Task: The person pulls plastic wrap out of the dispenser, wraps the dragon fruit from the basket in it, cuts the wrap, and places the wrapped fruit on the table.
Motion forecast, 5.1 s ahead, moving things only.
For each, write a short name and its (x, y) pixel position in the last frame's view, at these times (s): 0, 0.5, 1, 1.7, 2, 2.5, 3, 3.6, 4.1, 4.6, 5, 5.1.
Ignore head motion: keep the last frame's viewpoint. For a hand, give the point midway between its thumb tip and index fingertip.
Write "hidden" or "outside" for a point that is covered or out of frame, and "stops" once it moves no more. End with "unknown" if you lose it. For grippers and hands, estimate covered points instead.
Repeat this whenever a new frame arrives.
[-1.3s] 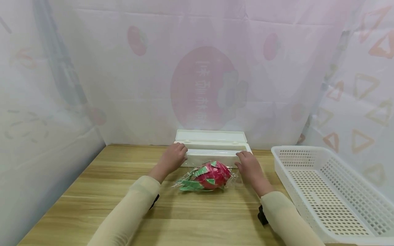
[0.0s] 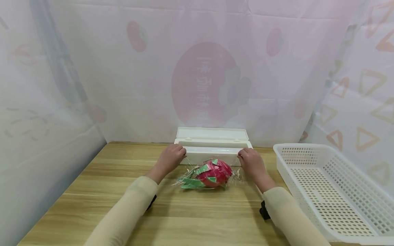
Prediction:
left hand: (180, 154) (179, 159) (179, 166) (189, 165) (191, 170) (190, 174) (189, 174) (188, 175) (185, 172) (186, 179) stops
right hand: (233, 155) (235, 159) (235, 165) (224, 163) (220, 168) (223, 168) (226, 165) (224, 167) (229, 162) (223, 175) stops

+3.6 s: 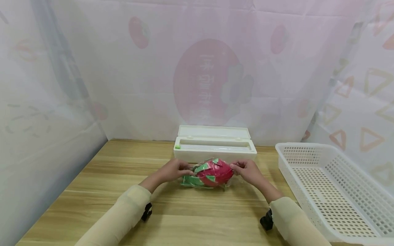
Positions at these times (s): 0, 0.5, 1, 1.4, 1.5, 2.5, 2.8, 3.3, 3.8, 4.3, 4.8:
right hand: (225, 166) (231, 161) (224, 173) (224, 172) stops

